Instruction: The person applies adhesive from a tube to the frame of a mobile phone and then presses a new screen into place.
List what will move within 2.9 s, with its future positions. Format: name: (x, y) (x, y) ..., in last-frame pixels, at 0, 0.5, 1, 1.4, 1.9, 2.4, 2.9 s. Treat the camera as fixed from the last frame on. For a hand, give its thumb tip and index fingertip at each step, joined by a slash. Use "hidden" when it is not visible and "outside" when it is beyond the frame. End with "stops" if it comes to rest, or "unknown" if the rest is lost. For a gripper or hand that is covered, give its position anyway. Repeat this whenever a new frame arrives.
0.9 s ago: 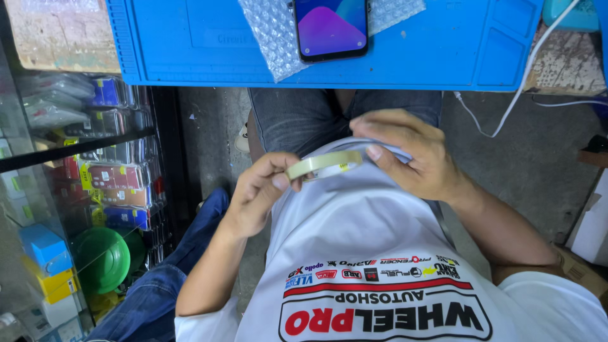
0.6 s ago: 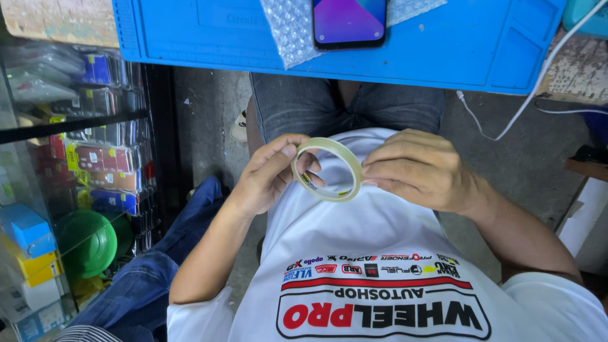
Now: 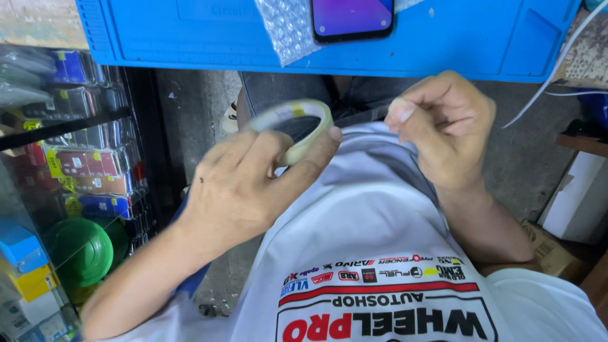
roll of clear tape: (288, 132) (292, 87) (290, 85) (291, 84) (296, 83) hidden hidden
left hand: (302, 171)/(329, 141) (274, 114)/(319, 68) (270, 113)/(321, 64) (274, 113)/(318, 66) (280, 107)/(321, 65) (279, 95)/(320, 52) (271, 105)/(315, 60)
right hand: (404, 105)/(405, 115) (395, 65)/(405, 77) (391, 69)/(401, 78) (389, 69)/(400, 76) (389, 68)/(403, 77) (330, 115)/(332, 66) outside

